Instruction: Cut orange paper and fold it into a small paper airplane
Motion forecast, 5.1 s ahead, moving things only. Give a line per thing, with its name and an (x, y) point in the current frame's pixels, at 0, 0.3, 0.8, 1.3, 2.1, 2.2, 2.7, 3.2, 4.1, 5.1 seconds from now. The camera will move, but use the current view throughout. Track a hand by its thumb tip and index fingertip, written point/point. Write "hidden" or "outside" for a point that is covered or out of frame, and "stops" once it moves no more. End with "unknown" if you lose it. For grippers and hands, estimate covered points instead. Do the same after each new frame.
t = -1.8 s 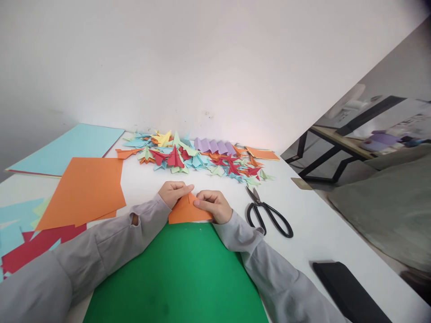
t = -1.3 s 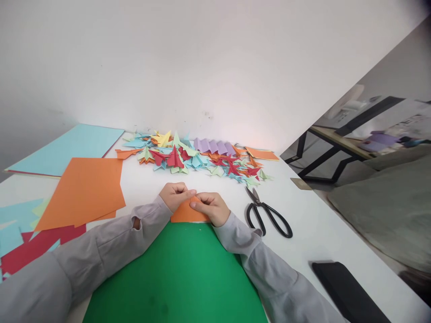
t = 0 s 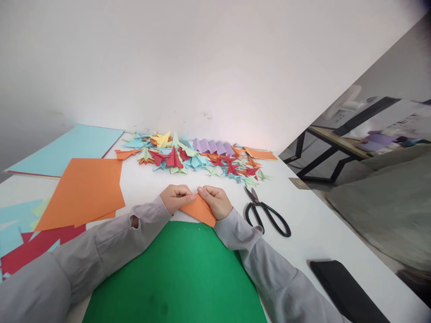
folded orange paper: (199, 209) (194, 202) (187, 207) (187, 197) (191, 203) (191, 203) (193, 206) (194, 206) (193, 209) (191, 209)
left hand: (200, 196)/(191, 203) (194, 191)/(190, 198) (196, 194)/(189, 197) (189, 183)/(181, 185) (194, 192)/(192, 186) (194, 192)/(192, 187) (194, 196)/(193, 189) (195, 195)/(194, 188) (196, 197)/(194, 192) (195, 194)/(193, 192)
right hand: (198, 187)/(204, 201) (194, 192)/(194, 196) (186, 202)/(201, 208) (201, 185)/(196, 194) (197, 192)/(197, 191) (196, 194)/(196, 192) (196, 194)/(197, 193) (198, 193)/(199, 193) (195, 196)/(197, 198) (193, 198)/(193, 198)

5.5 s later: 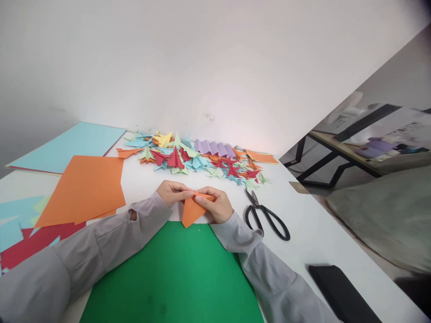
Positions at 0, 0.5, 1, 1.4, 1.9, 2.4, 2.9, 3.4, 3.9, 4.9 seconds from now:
left hand: (196, 192)/(194, 193) (194, 189)/(194, 192) (194, 190)/(191, 192) (191, 184)/(191, 192) (193, 189)/(194, 191) (193, 190)/(194, 191) (195, 193)/(195, 191) (195, 192)/(192, 193) (196, 191)/(191, 195) (199, 194)/(189, 197)
right hand: (194, 198)/(195, 196) (195, 195)/(196, 195) (195, 196)/(196, 195) (195, 195)/(196, 195) (200, 191)/(199, 195) (199, 192)/(197, 196) (198, 192)/(197, 197) (196, 194)/(194, 198) (192, 197)/(194, 200) (191, 198)/(195, 203)

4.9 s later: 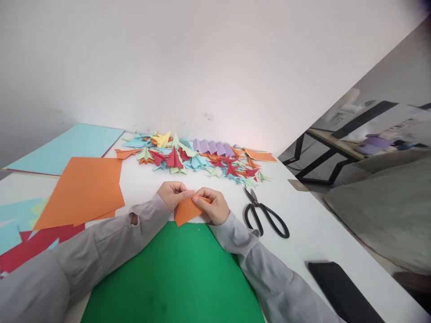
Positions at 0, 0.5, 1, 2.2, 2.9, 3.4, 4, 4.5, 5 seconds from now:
folded orange paper: (187, 210) (187, 220) (187, 216) (187, 215) (186, 205) (185, 206) (186, 208) (186, 211) (184, 207)
left hand: (198, 194)/(188, 197) (199, 201)/(187, 201) (200, 192)/(185, 201) (199, 199)/(186, 200) (194, 185)/(185, 193) (194, 189)/(189, 193) (195, 189)/(188, 198) (196, 195)/(190, 199) (194, 187)/(190, 194)
right hand: (191, 198)/(194, 202) (187, 205)/(191, 208) (190, 202)/(194, 206) (191, 202)/(195, 205) (193, 196)/(196, 203) (191, 196)/(198, 208) (187, 202)/(200, 213) (188, 202)/(198, 213) (188, 199)/(207, 212)

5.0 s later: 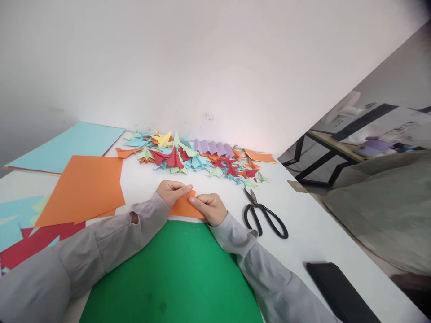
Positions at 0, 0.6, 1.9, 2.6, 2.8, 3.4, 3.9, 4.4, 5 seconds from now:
folded orange paper: (185, 206) (183, 211) (198, 186) (199, 185) (199, 185) (200, 189) (202, 187) (201, 187) (196, 185)
left hand: (194, 187)/(190, 194) (195, 195)/(190, 195) (194, 186)/(187, 193) (197, 189)/(192, 193) (196, 191)/(191, 195) (195, 197)/(192, 201) (197, 191)/(193, 201) stops
right hand: (189, 199)/(207, 211) (193, 196)/(207, 213) (192, 196)/(193, 199) (195, 192)/(197, 193) (194, 193)/(197, 193) (191, 198)/(195, 190) (194, 196)/(198, 184) (193, 197)/(198, 184) (196, 193)/(196, 187)

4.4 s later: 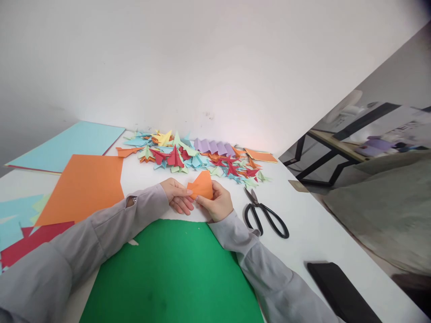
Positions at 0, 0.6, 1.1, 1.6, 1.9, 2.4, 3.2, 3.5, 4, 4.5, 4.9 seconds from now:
folded orange paper: (201, 187) (196, 184) (197, 182) (196, 181) (196, 181) (196, 180) (196, 179) (196, 180) (197, 180) (197, 180) (200, 179)
right hand: (194, 196)/(199, 183) (196, 193)/(197, 186) (198, 191)/(198, 193) (198, 190)/(198, 193) (197, 191)/(198, 194) (198, 190)/(199, 189) (198, 188)/(197, 195) (197, 188)/(198, 195) (196, 188)/(198, 197) (196, 189)/(198, 197) (199, 187)/(200, 193)

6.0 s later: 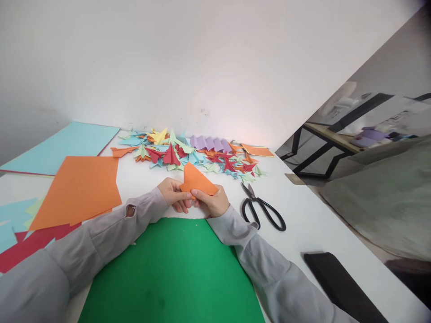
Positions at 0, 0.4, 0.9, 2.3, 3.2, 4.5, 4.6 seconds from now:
folded orange paper: (196, 180) (195, 178) (197, 180) (202, 180) (205, 181) (197, 185) (195, 184)
left hand: (198, 196)/(191, 200) (201, 193)/(191, 200) (200, 195)/(192, 204) (199, 192)/(189, 198) (192, 199)/(190, 201) (197, 197)/(185, 198) (196, 194)/(183, 197)
right hand: (191, 191)/(193, 197) (191, 189)/(195, 194) (195, 184)/(196, 196) (191, 187)/(198, 203) (190, 189)/(196, 207) (184, 203)/(190, 210) (186, 200)/(189, 208)

